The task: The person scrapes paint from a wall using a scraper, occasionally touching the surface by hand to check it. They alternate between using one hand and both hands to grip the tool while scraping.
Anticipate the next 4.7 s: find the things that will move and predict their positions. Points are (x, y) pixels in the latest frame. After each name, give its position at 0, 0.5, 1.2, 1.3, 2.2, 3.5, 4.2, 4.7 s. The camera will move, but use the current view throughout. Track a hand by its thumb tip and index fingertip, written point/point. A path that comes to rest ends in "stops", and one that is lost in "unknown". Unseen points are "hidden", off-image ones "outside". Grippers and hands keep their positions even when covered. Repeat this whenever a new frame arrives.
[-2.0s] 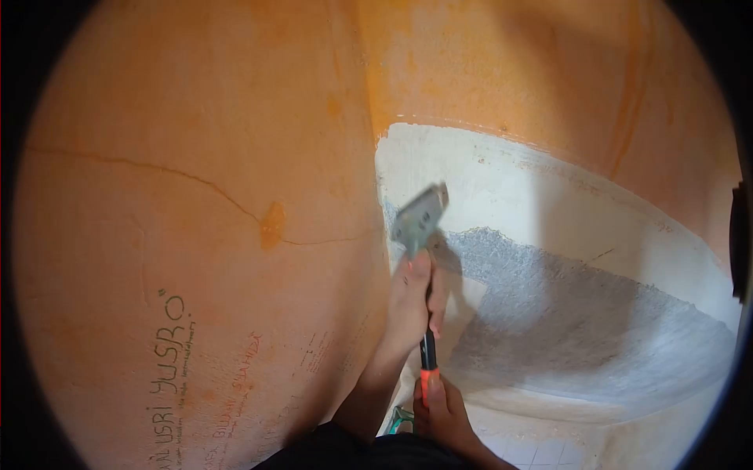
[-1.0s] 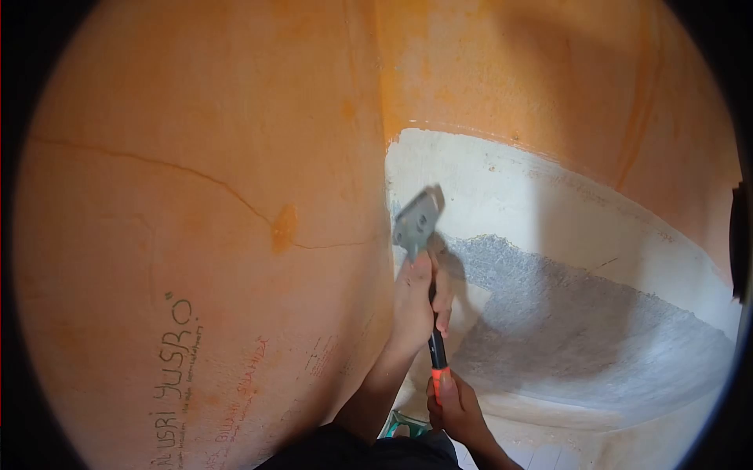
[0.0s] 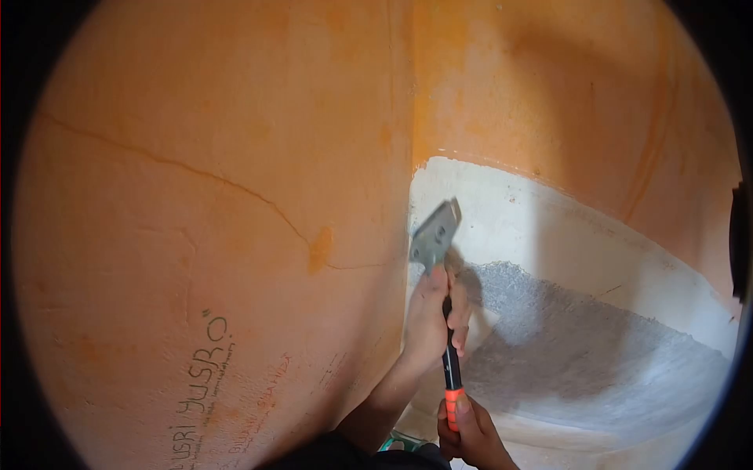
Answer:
paint scraper with black and orange handle: (446, 309) (448, 310) (447, 318) (445, 314) (509, 360) (493, 337) (497, 345) (500, 336)
left hand: (434, 263)/(455, 282) (438, 263)/(457, 284) (431, 281)/(450, 299) (429, 277)/(450, 295) (528, 337)/(529, 346) (512, 311)/(511, 332) (513, 311)/(512, 337) (501, 301)/(512, 323)
right hand: (464, 392)/(439, 413) (465, 392)/(444, 412) (460, 397)/(446, 414) (461, 396)/(447, 413) (491, 418)/(468, 429) (459, 411)/(453, 418) (474, 419)/(466, 429) (488, 408)/(478, 417)

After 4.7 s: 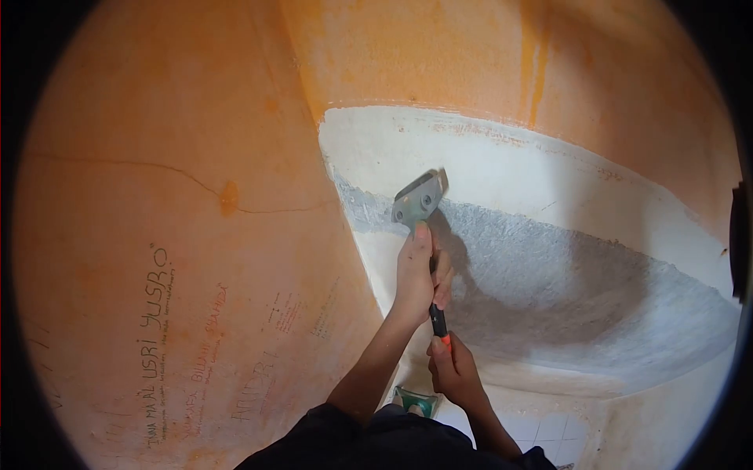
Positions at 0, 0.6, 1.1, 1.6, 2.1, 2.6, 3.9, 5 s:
paint scraper with black and orange handle: (432, 266) (430, 260) (428, 261) (428, 264) (419, 264) (415, 264) (404, 269) (395, 265)
right hand: (437, 342)/(432, 353) (455, 361)/(464, 325) (453, 361)/(459, 327) (450, 361)/(455, 327) (444, 363)/(449, 327) (437, 362)/(444, 326) (417, 372)/(426, 337) (403, 366)/(417, 325)

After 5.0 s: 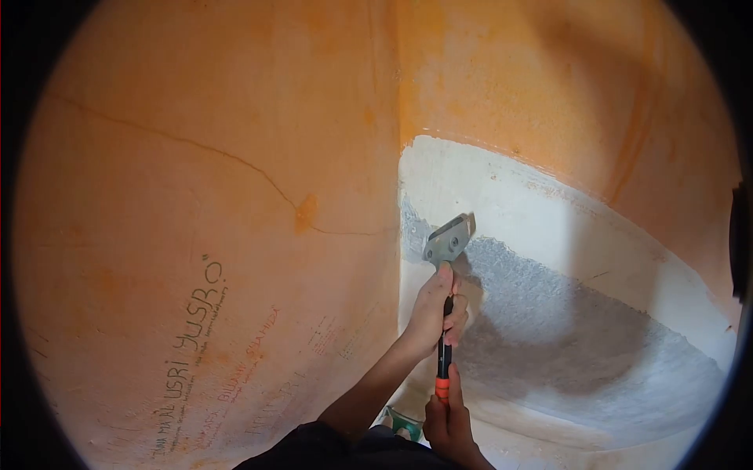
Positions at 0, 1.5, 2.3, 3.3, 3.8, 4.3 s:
paint scraper with black and orange handle: (448, 305) (444, 305) (441, 297) (440, 293) (445, 293) (441, 287)
left hand: (439, 260)/(456, 288) (438, 262)/(454, 290) (431, 249)/(445, 277) (435, 250)/(450, 278) (439, 255)/(452, 284) (434, 243)/(448, 269)
right hand: (433, 402)/(454, 365) (433, 401)/(450, 362) (426, 394)/(445, 357) (425, 389)/(444, 354) (435, 387)/(450, 352) (432, 381)/(448, 344)

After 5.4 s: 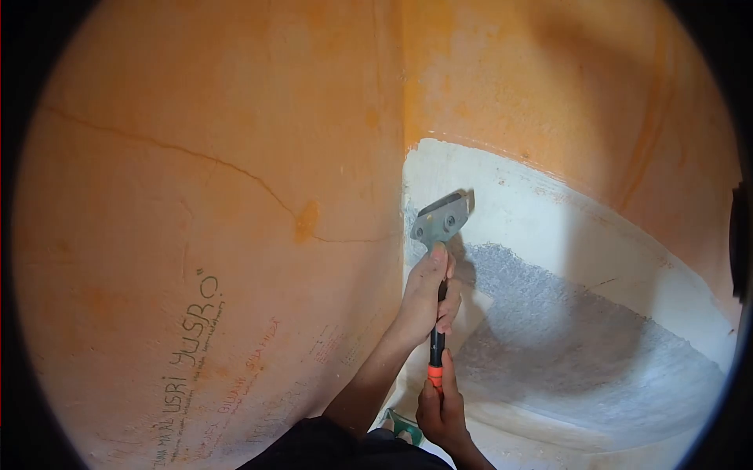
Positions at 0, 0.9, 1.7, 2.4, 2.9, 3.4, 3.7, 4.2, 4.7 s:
paint scraper with black and orange handle: (442, 290) (438, 280) (434, 275) (451, 281) (459, 297) (462, 297) (461, 290) stops
left hand: (438, 250)/(450, 277) (427, 235)/(447, 264) (422, 227)/(445, 259) (429, 235)/(456, 259) (451, 255)/(464, 280) (449, 254)/(467, 280) (449, 249)/(472, 271) (443, 247)/(466, 272) (438, 247)/(464, 272)
right hand: (430, 388)/(448, 351) (429, 386)/(448, 346) (436, 385)/(451, 341) (484, 380)/(486, 337) (448, 393)/(462, 360) (459, 392)/(471, 356) (468, 381)/(476, 345) (470, 387)/(479, 350) (464, 384)/(469, 353)

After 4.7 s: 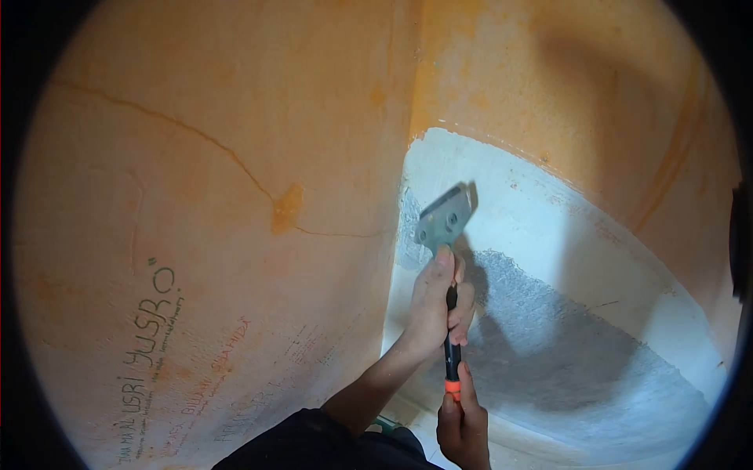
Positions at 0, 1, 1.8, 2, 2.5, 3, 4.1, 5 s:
paint scraper with black and orange handle: (451, 298) (448, 304) (449, 307) (447, 299) (481, 353) (496, 338) (491, 322) (480, 324)
left hand: (436, 250)/(461, 279) (435, 257)/(461, 286) (435, 256)/(457, 286) (430, 250)/(457, 279) (486, 312)/(494, 336) (493, 293)/(512, 320) (463, 313)/(438, 278) (465, 305)/(422, 266)
right hand: (450, 399)/(458, 366) (444, 403)/(456, 368) (443, 405)/(459, 368) (443, 407)/(459, 368) (451, 434)/(462, 406) (481, 435)/(498, 402) (505, 428)/(516, 396) (485, 428)/(498, 397)

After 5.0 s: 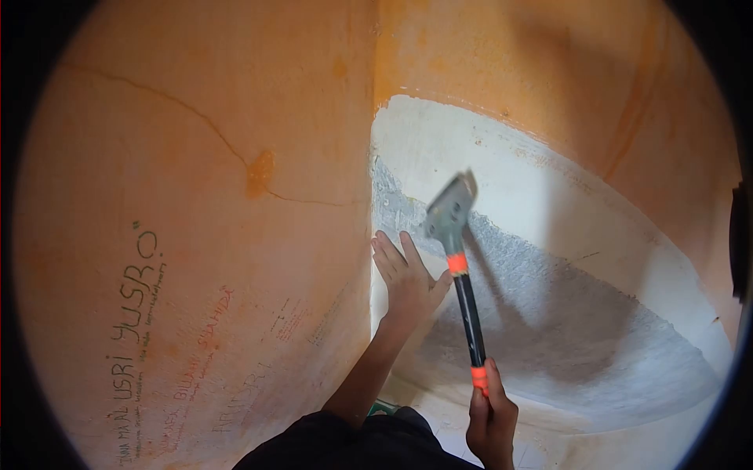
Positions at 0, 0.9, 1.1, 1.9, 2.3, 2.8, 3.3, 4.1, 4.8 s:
paint scraper with black and orange handle: (462, 287) (465, 286) (461, 284) (454, 280) (436, 271) (435, 298) (431, 297) (425, 293) (432, 282)
left hand: (447, 272)/(400, 236) (446, 272)/(400, 236) (447, 271)/(400, 236) (454, 272)/(401, 236) (421, 275)/(411, 246) (428, 264)/(442, 289) (430, 262)/(442, 288) (419, 259)/(434, 285) (426, 248)/(441, 278)
right hand: (480, 392)/(489, 358) (487, 393)/(493, 360) (483, 388)/(492, 355) (483, 386)/(490, 352) (459, 383)/(468, 350) (419, 390)/(440, 357) (413, 389)/(432, 354) (408, 388)/(427, 351) (421, 384)/(439, 344)

